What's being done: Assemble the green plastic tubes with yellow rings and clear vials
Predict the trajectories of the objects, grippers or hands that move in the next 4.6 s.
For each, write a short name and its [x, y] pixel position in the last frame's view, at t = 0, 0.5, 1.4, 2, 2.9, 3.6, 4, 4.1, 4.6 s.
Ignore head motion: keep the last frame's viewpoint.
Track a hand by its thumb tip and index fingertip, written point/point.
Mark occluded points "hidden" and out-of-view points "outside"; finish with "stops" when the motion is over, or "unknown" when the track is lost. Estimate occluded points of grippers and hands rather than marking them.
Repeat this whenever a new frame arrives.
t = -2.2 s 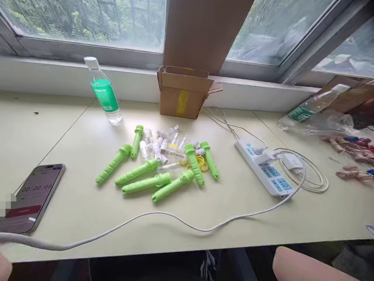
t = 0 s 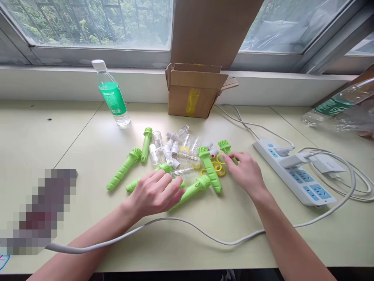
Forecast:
green plastic tube: [231, 158] [216, 144] [193, 157] [188, 161] [191, 167] [191, 168] [191, 168] [192, 168] [190, 171]
yellow plastic ring: [221, 158] [206, 145] [181, 163] [166, 153] [177, 163] [176, 160] stops
left hand: [181, 188]/[180, 182] [185, 176]/[185, 168] [176, 167]/[182, 161] [167, 158]/[167, 152] [179, 173]/[178, 169] stops
right hand: [223, 156]/[224, 160] [206, 147]/[207, 149] [187, 164]/[181, 160] [196, 169]/[183, 170] [192, 168]/[180, 161] [194, 169]/[179, 160] [194, 169]/[180, 159] [194, 169]/[180, 159] [193, 170]/[181, 155]

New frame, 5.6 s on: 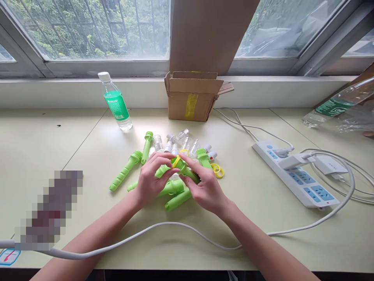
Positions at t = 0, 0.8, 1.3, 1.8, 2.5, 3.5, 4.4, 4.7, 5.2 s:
green plastic tube: [191, 173] [189, 176] [191, 184] [191, 184] [187, 180] [186, 185] [189, 186] [189, 183] [183, 173]
yellow plastic ring: [176, 162] [176, 162] [176, 161] [176, 161] [174, 163] [173, 160] [174, 160] [173, 157] [168, 156]
left hand: [177, 170]/[173, 169] [177, 171]/[171, 169] [178, 175]/[171, 165] [180, 176]/[170, 167] [180, 176]/[169, 168] [180, 176]/[167, 167] [178, 178]/[168, 165] [177, 174]/[167, 164] [175, 170]/[163, 162]
right hand: [184, 176]/[179, 153] [182, 177]/[177, 154] [182, 176]/[177, 155] [182, 176]/[179, 154] [177, 182]/[175, 156] [175, 180]/[175, 162] [182, 172]/[173, 170] [181, 179]/[175, 170] [181, 173]/[173, 168]

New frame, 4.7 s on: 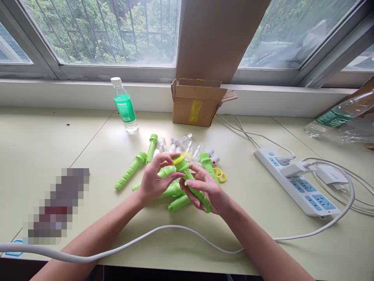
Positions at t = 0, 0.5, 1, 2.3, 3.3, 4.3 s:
green plastic tube: [193, 184] [187, 175] [188, 182] [189, 181] [187, 175] [187, 180]
yellow plastic ring: [179, 159] [174, 158] stops
left hand: [182, 176]/[173, 166] [180, 172]/[169, 163] [180, 174]/[168, 163] [183, 177]/[170, 163] [179, 174]/[164, 165] [178, 171]/[167, 163]
right hand: [186, 180]/[181, 172] [186, 174]/[178, 170] [188, 171]/[185, 183] [188, 174]/[180, 178] [182, 180]/[176, 172] [187, 173]/[187, 188]

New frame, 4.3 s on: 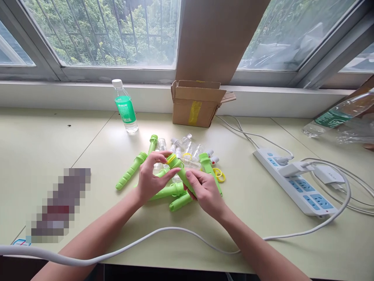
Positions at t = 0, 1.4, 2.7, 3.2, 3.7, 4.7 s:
right hand: [187, 172]/[187, 187] [187, 172]/[184, 179] [186, 173]/[177, 174] [186, 172]/[184, 184] [184, 176]/[183, 171] [191, 168]/[184, 170]

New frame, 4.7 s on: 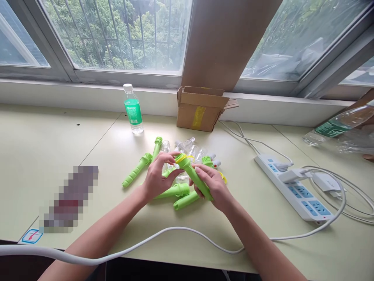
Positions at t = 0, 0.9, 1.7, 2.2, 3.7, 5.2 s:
left hand: [182, 171]/[176, 165] [186, 165]/[182, 159] [184, 168]/[176, 161] [184, 169]/[175, 162] [180, 166]/[178, 161] [187, 175]/[179, 164]
right hand: [195, 169]/[188, 171] [191, 174]/[186, 162] [189, 176]/[187, 172] [191, 173]/[185, 172] [193, 175]/[191, 175] [188, 176]/[188, 176]

